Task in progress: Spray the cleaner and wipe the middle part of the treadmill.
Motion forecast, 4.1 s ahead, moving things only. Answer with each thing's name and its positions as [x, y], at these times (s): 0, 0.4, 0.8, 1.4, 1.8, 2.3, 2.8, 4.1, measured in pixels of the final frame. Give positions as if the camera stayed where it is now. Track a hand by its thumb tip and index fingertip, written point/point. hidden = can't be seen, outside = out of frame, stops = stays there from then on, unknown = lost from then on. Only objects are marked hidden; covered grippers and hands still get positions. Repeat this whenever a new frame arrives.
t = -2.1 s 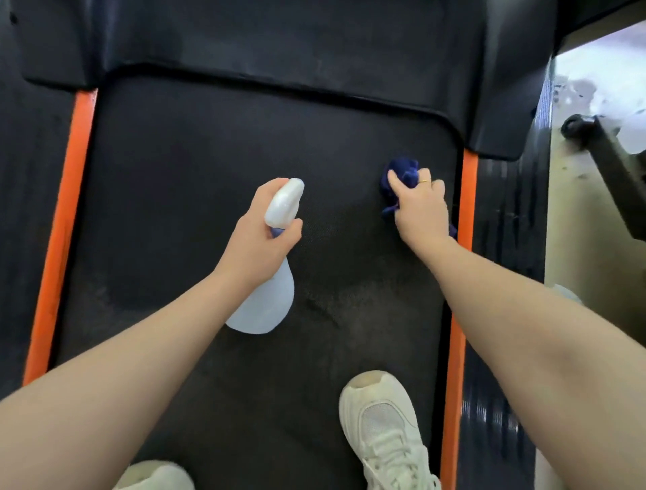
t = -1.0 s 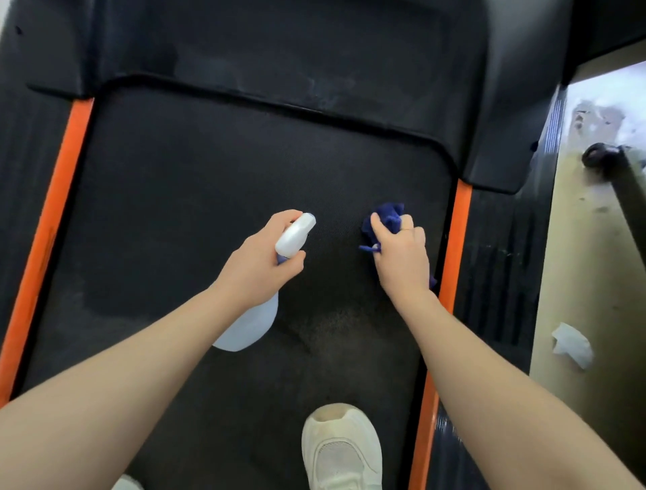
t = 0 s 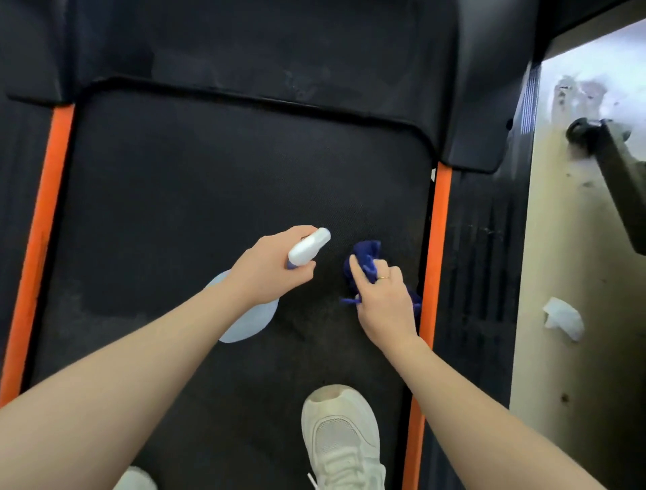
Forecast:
translucent white spray bottle: [258, 290] [253, 290] [253, 288] [253, 286] [252, 283] [250, 280] [250, 296] [32, 419]
dark blue cleaning cloth: [367, 272] [364, 253] [409, 213] [407, 246] [394, 240] [347, 225] [308, 300] [164, 291]
left hand: [312, 263]/[321, 235] [302, 255]/[307, 222] [300, 254]/[303, 223] [301, 251]/[304, 222] [296, 250]/[303, 219] [286, 246]/[298, 218] [294, 264]/[302, 235] [48, 359]/[50, 321]
right hand: [363, 300]/[359, 260] [356, 288]/[355, 250] [400, 231]/[411, 201] [403, 276]/[409, 244] [394, 264]/[397, 234] [351, 250]/[342, 215] [322, 325]/[302, 297] [161, 298]/[151, 273]

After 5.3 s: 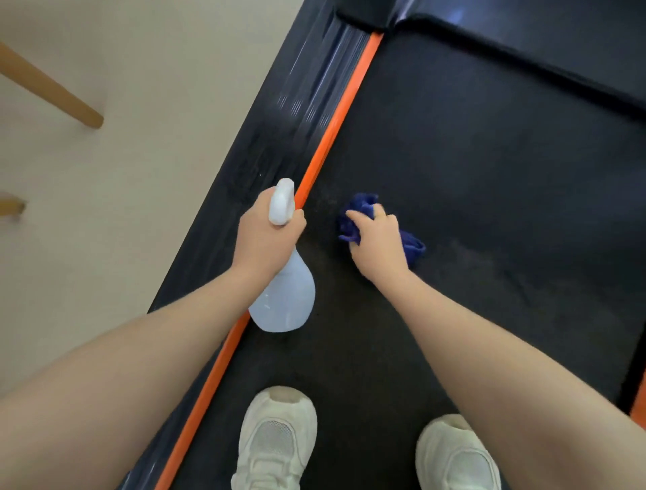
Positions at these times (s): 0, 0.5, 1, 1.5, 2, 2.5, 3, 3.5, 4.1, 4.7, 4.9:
translucent white spray bottle: [283, 265] [277, 273] [258, 304] [257, 306] [270, 308] [279, 313] [312, 306] [302, 299] [275, 295] [282, 292] [296, 297]
dark blue cleaning cloth: [369, 225] [332, 223] [324, 208] [327, 217] [334, 271] [362, 259] [423, 226] [394, 261] [329, 208] [323, 254] [378, 205]
left hand: [297, 207]/[292, 190] [289, 221]/[288, 199] [261, 251]/[260, 237] [264, 252]/[259, 232] [290, 256]/[290, 239] [310, 264]/[314, 242] [349, 258]/[352, 235] [327, 242]/[322, 223] [270, 238]/[267, 226] [290, 232]/[282, 219] [314, 244]/[312, 225]
right hand: [351, 233]/[348, 205] [316, 227]/[303, 212] [320, 214]/[313, 201] [317, 226]/[314, 217] [339, 292]/[322, 276] [381, 275]/[366, 257] [419, 244]/[415, 224] [391, 286]/[384, 257] [327, 219]/[323, 208] [340, 277]/[327, 263] [378, 216]/[373, 199]

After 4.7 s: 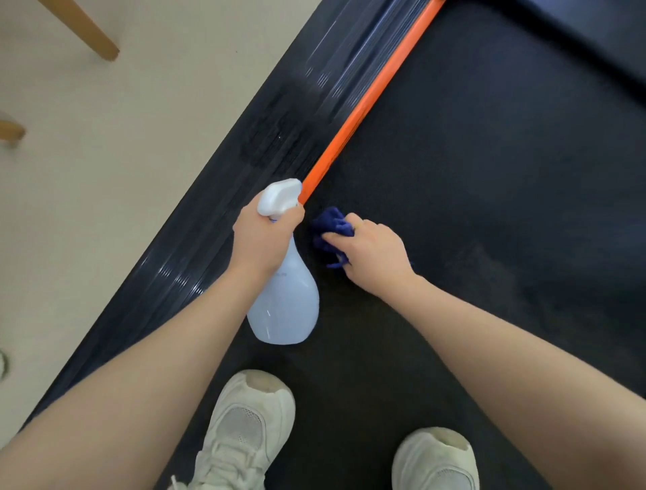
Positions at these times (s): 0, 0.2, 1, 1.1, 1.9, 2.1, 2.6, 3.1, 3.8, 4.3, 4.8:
translucent white spray bottle: [283, 270] [297, 278] [348, 312] [359, 322] [428, 337] [427, 316] [420, 297] [420, 290] [410, 281] [416, 285] [426, 293]
dark blue cleaning cloth: [333, 236] [403, 194] [494, 268] [518, 301] [570, 350] [496, 311] [454, 292] [473, 293] [486, 266] [462, 301] [479, 310]
left hand: [302, 205]/[295, 190] [327, 224]/[329, 202] [424, 294]/[410, 286] [443, 319]/[435, 299] [506, 312]/[498, 262] [487, 275]/[478, 248] [472, 262]/[467, 234] [468, 244]/[460, 226] [452, 228]/[439, 218] [458, 233]/[446, 222] [471, 244]/[464, 229]
right hand: [346, 265]/[336, 247] [401, 205]/[398, 186] [497, 278]/[490, 258] [526, 290]/[519, 263] [571, 347]/[576, 316] [468, 300]/[477, 266] [428, 313]/[438, 278] [472, 309]/[461, 280] [477, 289]/[487, 273] [444, 317]/[451, 294] [479, 330]/[481, 317]

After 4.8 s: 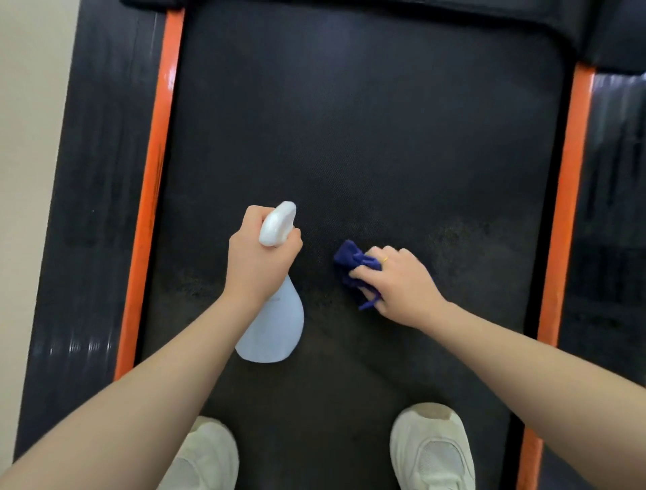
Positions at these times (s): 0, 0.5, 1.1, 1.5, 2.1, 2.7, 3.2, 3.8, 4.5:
translucent white spray bottle: [273, 290] [327, 295] [374, 282] [408, 278] [402, 287] [412, 309] [395, 252] [405, 227] [410, 240]
dark blue cleaning cloth: [359, 271] [407, 240] [463, 205] [502, 190] [488, 279] [561, 293] [465, 235] [454, 242] [468, 261]
left hand: [293, 226]/[281, 216] [376, 234]/[357, 228] [433, 228]/[416, 222] [464, 226]/[450, 219] [459, 255]/[455, 217] [484, 297]/[482, 248] [435, 202]/[435, 162] [455, 180]/[444, 151] [453, 202]/[451, 167]
right hand: [368, 288]/[363, 276] [415, 257]/[409, 244] [456, 227]/[462, 212] [502, 208]/[506, 195] [479, 287]/[471, 274] [570, 280]/[560, 265] [443, 228]/[454, 204] [429, 255]/[412, 244] [443, 277]/[441, 253]

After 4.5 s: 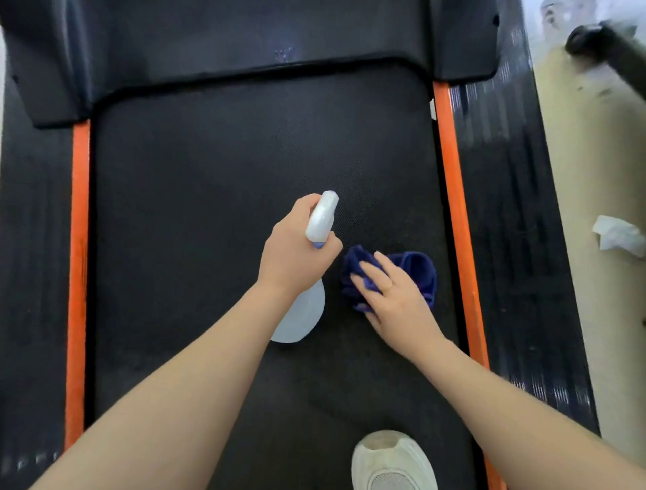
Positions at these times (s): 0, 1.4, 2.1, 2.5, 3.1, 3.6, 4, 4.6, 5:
translucent white spray bottle: [303, 277] [307, 279] [289, 296] [279, 292] [264, 324] [286, 334] [415, 240] [402, 282] [399, 207]
dark blue cleaning cloth: [389, 278] [414, 235] [373, 283] [359, 267] [373, 275] [401, 238] [543, 245] [498, 275] [472, 160]
left hand: [329, 234]/[327, 201] [338, 239]/[340, 207] [314, 253]/[314, 224] [294, 251]/[293, 221] [283, 277]/[284, 251] [325, 286]/[325, 260] [479, 208]/[477, 189] [463, 244]/[460, 221] [441, 153]/[437, 135]
right hand: [370, 298]/[362, 276] [426, 250]/[420, 229] [358, 291]/[346, 283] [339, 279]/[323, 269] [376, 285]/[360, 273] [411, 260]/[396, 234] [578, 225]/[563, 209] [496, 298]/[480, 269] [460, 176]/[453, 168]

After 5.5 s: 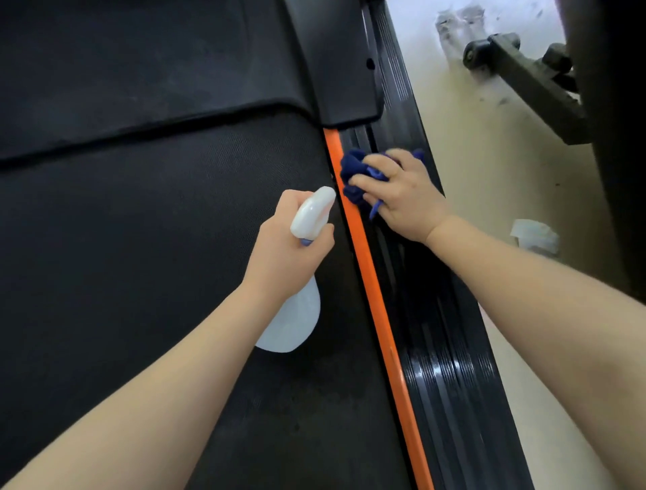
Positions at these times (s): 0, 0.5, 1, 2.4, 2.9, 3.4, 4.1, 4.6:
translucent white spray bottle: [293, 279] [284, 382] [230, 418] outside outside outside outside outside
dark blue cleaning cloth: [370, 180] [416, 362] [338, 301] [116, 447] [41, 478] [32, 477] [112, 413] [175, 445]
left hand: [326, 224]/[321, 203] [327, 322]/[323, 295] [257, 352]/[252, 328] outside outside outside outside outside
right hand: [369, 186]/[360, 177] [407, 381]/[391, 358] [344, 319]/[335, 304] [96, 444]/[103, 414] outside/[16, 470] outside/[5, 480] [125, 435]/[93, 412] [178, 469]/[141, 446]

